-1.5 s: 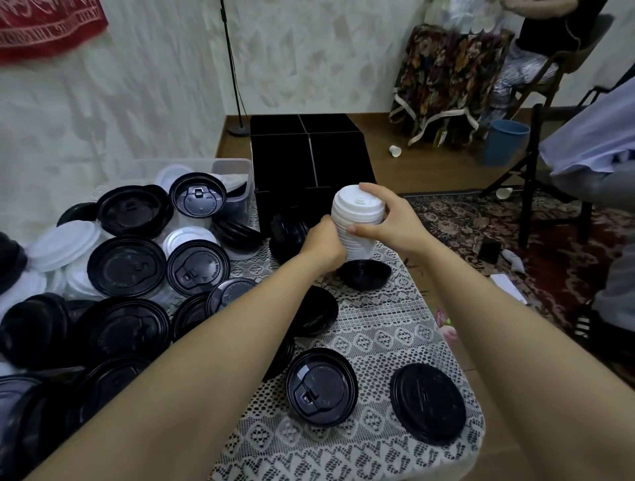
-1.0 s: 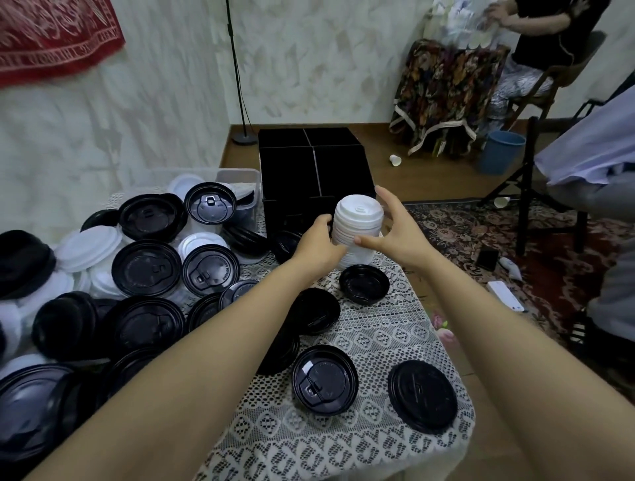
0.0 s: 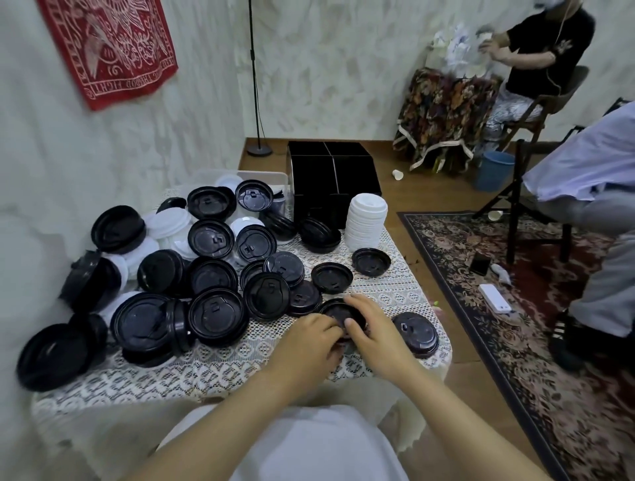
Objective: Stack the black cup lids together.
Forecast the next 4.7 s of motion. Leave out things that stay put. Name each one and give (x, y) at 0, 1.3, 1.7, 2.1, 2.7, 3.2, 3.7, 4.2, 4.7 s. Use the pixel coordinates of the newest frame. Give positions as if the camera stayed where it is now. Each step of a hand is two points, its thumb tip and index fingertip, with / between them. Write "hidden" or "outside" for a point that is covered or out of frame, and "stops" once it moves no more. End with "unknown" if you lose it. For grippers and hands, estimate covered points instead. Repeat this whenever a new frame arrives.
black cup lid: (340, 317) (288, 341) (290, 342) (289, 343) (289, 345) hidden hidden hidden hidden
black cup lid: (303, 298) (303, 298) (303, 298) (303, 294) (335, 317) (291, 340) (288, 342) stops
black cup lid: (285, 268) (285, 268) (285, 268) (285, 268) (285, 268) (285, 268) (285, 268) (285, 268) (308, 282)
left hand: (342, 348)/(342, 342) (272, 351)/(277, 314) (285, 353)/(280, 312) (284, 354)/(278, 314) (284, 358)/(280, 312) (284, 368)/(268, 305) (285, 361)/(273, 307) (287, 361)/(277, 313) (289, 361)/(279, 313)
right hand: (345, 318)/(342, 296) (276, 366)/(285, 312) (300, 319)/(304, 293) (293, 316)/(299, 281) (322, 334)/(331, 292) (286, 366)/(286, 314) (288, 362)/(283, 313) (286, 344)/(286, 312) (295, 300)/(310, 260)

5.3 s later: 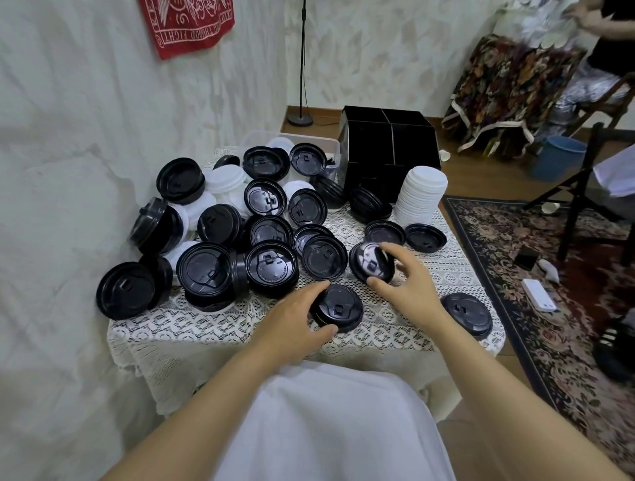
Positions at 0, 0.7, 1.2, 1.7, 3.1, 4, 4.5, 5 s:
black cup lid: (372, 263) (337, 303) (337, 305) (338, 305) (338, 306) hidden hidden hidden
black cup lid: (323, 257) (323, 257) (323, 257) (323, 257) (380, 280) (337, 303) (339, 309) (345, 313)
right hand: (367, 279)/(376, 244) (341, 323)/(333, 282) (339, 324)/(332, 284) (349, 251)/(351, 238) (374, 298)/(378, 257) (335, 329)/(333, 286) (335, 328)/(336, 283) (428, 312)/(435, 284)

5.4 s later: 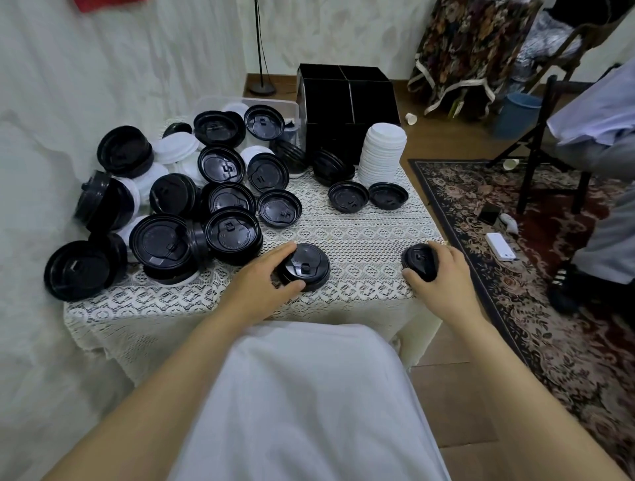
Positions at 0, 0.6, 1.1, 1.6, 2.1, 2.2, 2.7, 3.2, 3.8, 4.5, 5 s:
black cup lid: (425, 262) (360, 265) (361, 261) (314, 254) (304, 262) (303, 262) (302, 263) (303, 262) (302, 261) (302, 261) hidden
black cup lid: (348, 196) (348, 196) (348, 196) (348, 196) (348, 196) (348, 196) (348, 196) (347, 196) (343, 220) (347, 231) (309, 261)
right hand: (404, 271)/(427, 245) (353, 284)/(354, 237) (351, 278)/(366, 235) (307, 278)/(313, 232) (296, 287)/(300, 240) (295, 288)/(301, 242) (298, 292)/(303, 245) (342, 214)/(345, 196) (357, 225)/(352, 224) (335, 249)/(346, 213) (304, 282)/(305, 239)

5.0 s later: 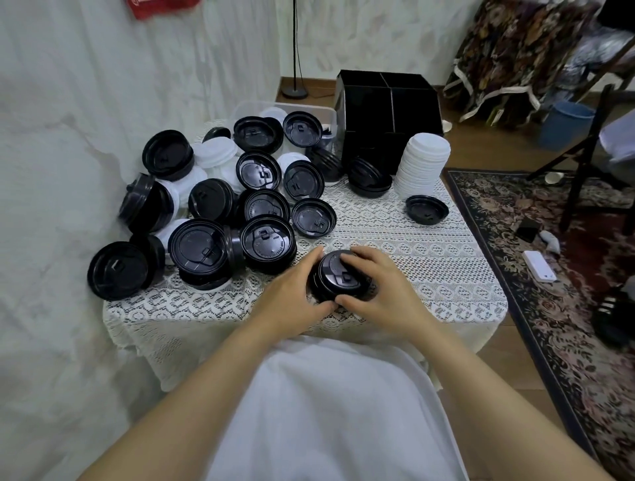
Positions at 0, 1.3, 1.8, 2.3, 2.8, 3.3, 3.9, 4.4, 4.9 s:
black cup lid: (342, 275) (338, 277) (394, 262) (396, 261) (396, 263) (396, 262) (396, 262) (353, 262) (345, 266)
black cup lid: (314, 217) (314, 217) (314, 217) (315, 215) (333, 249) (341, 264) (345, 272) (332, 273) hidden
left hand: (338, 302)/(321, 241) (325, 285)/(325, 247) (334, 247)/(340, 231) (323, 230)/(336, 217) (342, 268)/(341, 256) (325, 282)/(312, 241) (355, 301)/(333, 231) (351, 297)/(326, 232) (342, 298)/(335, 243)
right hand: (337, 297)/(340, 252) (332, 309)/(334, 258) (384, 287)/(393, 245) (384, 285)/(393, 244) (386, 285)/(394, 245) (385, 286)/(393, 245) (385, 286)/(394, 244) (346, 289)/(351, 242) (340, 293)/(347, 245)

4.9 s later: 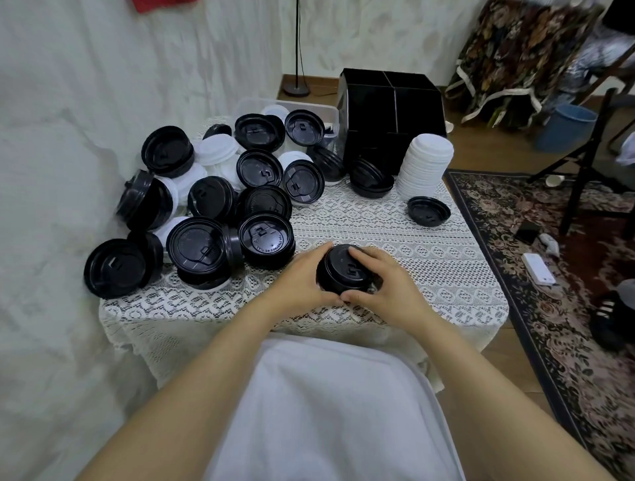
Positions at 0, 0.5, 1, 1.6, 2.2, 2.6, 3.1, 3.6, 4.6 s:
black cup lid: (429, 210) (429, 210) (429, 210) (429, 211) (400, 248) (397, 261) (390, 246) (347, 266) (345, 269)
left hand: (343, 300)/(336, 244) (345, 284)/(332, 239) (341, 285)/(329, 240) (345, 284)/(335, 239) (344, 283)/(334, 238) (345, 281)/(334, 238) (344, 283)/(333, 237) (347, 291)/(328, 236) (311, 259)/(317, 249)
right hand: (341, 295)/(348, 246) (338, 298)/(345, 248) (337, 301)/(344, 251) (414, 231)/(420, 221) (423, 252)/(413, 248) (413, 264)/(418, 233) (380, 264)/(391, 226) (338, 285)/(345, 242) (337, 290)/(343, 250)

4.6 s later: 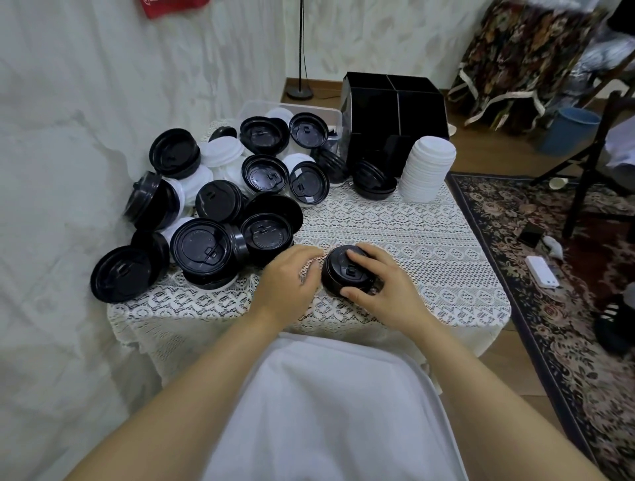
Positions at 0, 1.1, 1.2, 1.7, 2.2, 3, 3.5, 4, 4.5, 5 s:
black cup lid: (348, 269) (373, 264) (378, 264) (381, 263) (380, 264) (384, 268) hidden hidden hidden hidden
black cup lid: (266, 234) (279, 215) (285, 216) (330, 275) (330, 274) (352, 257) (381, 263) (380, 265) stops
left hand: (315, 259)/(320, 249) (279, 216)/(284, 221) (285, 210)/(293, 214) (306, 249)/(317, 245) (353, 285)/(316, 234) (362, 282)/(342, 228) (382, 283)/(378, 233) (386, 285)/(374, 233) (373, 292)/(371, 238) (268, 268)/(275, 255)
right hand: (341, 290)/(346, 250) (360, 291)/(368, 247) (364, 289)/(373, 246) (367, 288)/(378, 245) (368, 289)/(378, 245) (363, 297)/(381, 240) (365, 301)/(394, 231) (371, 275)/(382, 236) (367, 283)/(378, 241) (368, 281)/(380, 240)

